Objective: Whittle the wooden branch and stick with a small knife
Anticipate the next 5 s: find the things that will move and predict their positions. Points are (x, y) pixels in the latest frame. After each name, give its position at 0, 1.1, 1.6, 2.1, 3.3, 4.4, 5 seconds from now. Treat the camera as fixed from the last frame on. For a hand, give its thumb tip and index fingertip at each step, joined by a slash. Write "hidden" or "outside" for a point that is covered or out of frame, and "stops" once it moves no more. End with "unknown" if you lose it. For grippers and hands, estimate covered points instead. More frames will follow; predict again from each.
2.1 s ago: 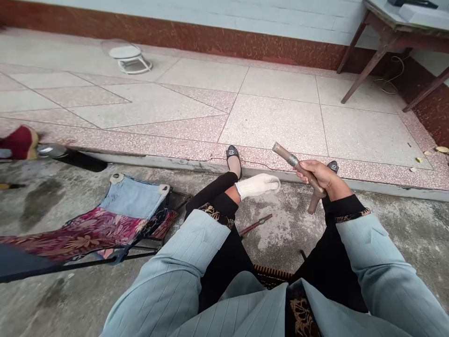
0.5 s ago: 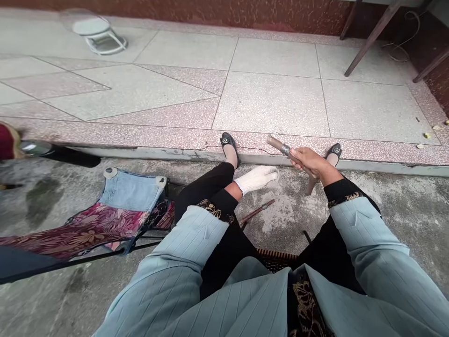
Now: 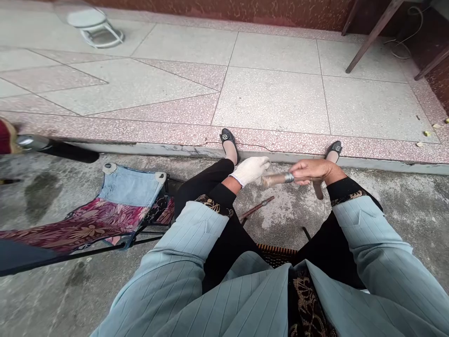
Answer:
bent wooden branch with metal band: (295, 177) (292, 180) (297, 157) (307, 157) (297, 175) (298, 175) (303, 144)
left hand: (268, 163)/(268, 166) (271, 161)/(270, 166) (279, 170)/(278, 176) (278, 170)/(277, 174) unknown
right hand: (291, 177)/(297, 183) (285, 182)/(301, 183) (292, 153)/(299, 162) (311, 150)/(302, 159) (298, 173)/(302, 180) (298, 173)/(300, 180) (296, 133)/(298, 146)

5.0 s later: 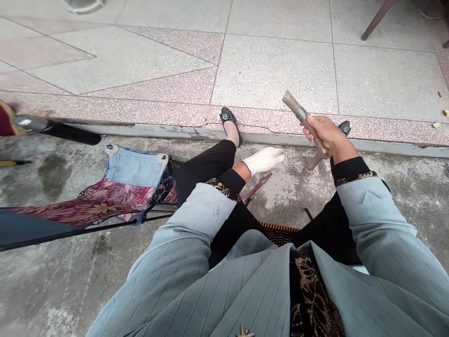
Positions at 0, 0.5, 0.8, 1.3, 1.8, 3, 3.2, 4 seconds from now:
bent wooden branch with metal band: (307, 124) (301, 157) (295, 170) (301, 137) (297, 163) hidden hidden (311, 130)
left hand: (284, 156)/(283, 163) (275, 149)/(275, 154) (275, 151)/(273, 153) (283, 156)/(282, 163) (280, 156)/(280, 161) (282, 158)/(279, 164) (289, 157)/(286, 165) (296, 163)/(288, 172)
right hand: (301, 110)/(302, 126) (301, 157)/(306, 165) (287, 177)/(304, 172) (289, 129)/(300, 140) (296, 164)/(306, 167) unknown

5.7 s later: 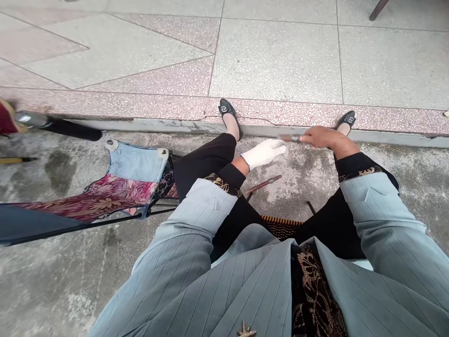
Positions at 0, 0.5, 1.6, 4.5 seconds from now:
left hand: (289, 148)/(284, 156) (283, 144)/(281, 151) (283, 146)/(282, 152) (278, 164)/(276, 172)
right hand: (291, 136)/(307, 139) (308, 139)/(312, 148) (307, 133)/(310, 144) (295, 134)/(296, 146)

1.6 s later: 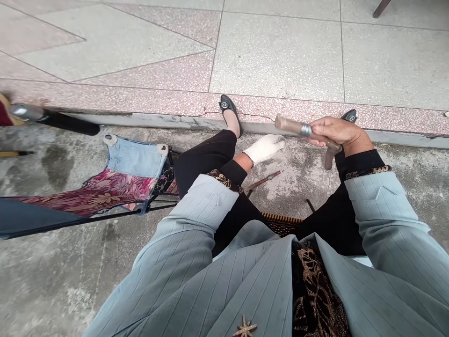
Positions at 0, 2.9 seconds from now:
bent wooden branch with metal band: (311, 132) (300, 142)
left hand: (283, 143)/(282, 150) (279, 162)/(276, 170)
right hand: (309, 131)/(311, 142) (296, 131)/(297, 144)

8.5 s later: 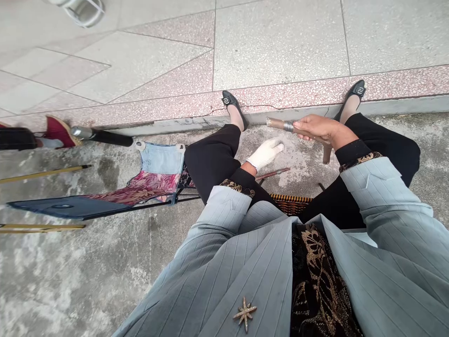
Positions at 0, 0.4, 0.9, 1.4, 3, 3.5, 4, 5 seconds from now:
bent wooden branch with metal band: (296, 129) (301, 138) (299, 135) (296, 137) (300, 127) (300, 141) stops
right hand: (286, 123)/(297, 134) (297, 133)/(305, 144) (291, 137)/(301, 141) (289, 140)/(298, 141) (292, 128)/(298, 135) (297, 143)/(304, 148) unknown

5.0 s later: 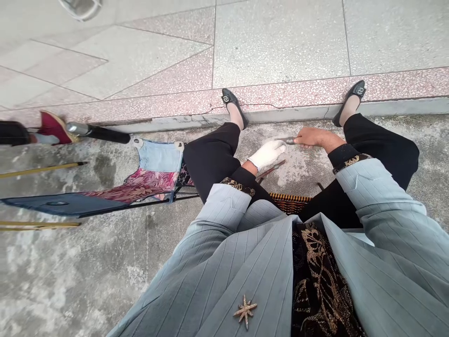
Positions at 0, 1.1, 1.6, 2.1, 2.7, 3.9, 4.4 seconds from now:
bent wooden branch with metal band: (297, 140) hidden (296, 152) (300, 118) (297, 144) (300, 120) (298, 156)

